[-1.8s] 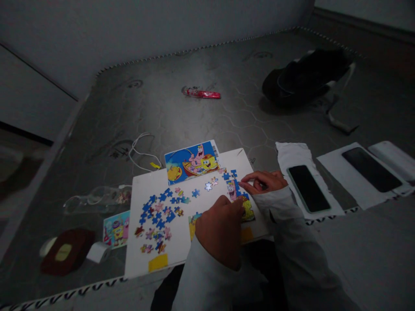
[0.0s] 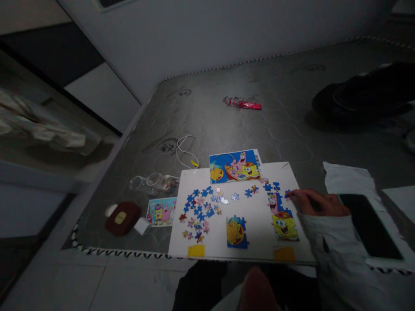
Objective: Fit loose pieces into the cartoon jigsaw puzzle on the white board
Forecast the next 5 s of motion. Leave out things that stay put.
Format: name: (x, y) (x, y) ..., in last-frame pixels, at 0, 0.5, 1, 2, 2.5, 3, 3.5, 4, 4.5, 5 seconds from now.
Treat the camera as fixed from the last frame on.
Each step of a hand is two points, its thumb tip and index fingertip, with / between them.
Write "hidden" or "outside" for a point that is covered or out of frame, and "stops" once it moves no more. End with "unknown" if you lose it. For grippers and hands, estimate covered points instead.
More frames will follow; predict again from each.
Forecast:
assembled SpongeBob puzzle section: (282, 218) (282, 218) (282, 218) (281, 219) (276, 223) (275, 223) (273, 223) stops
right hand: (294, 189)/(289, 193) (295, 189)/(290, 192) (288, 191)/(291, 188) (279, 211)/(284, 198) (271, 212)/(276, 203) (272, 209)/(279, 210) (272, 210)/(283, 214) stops

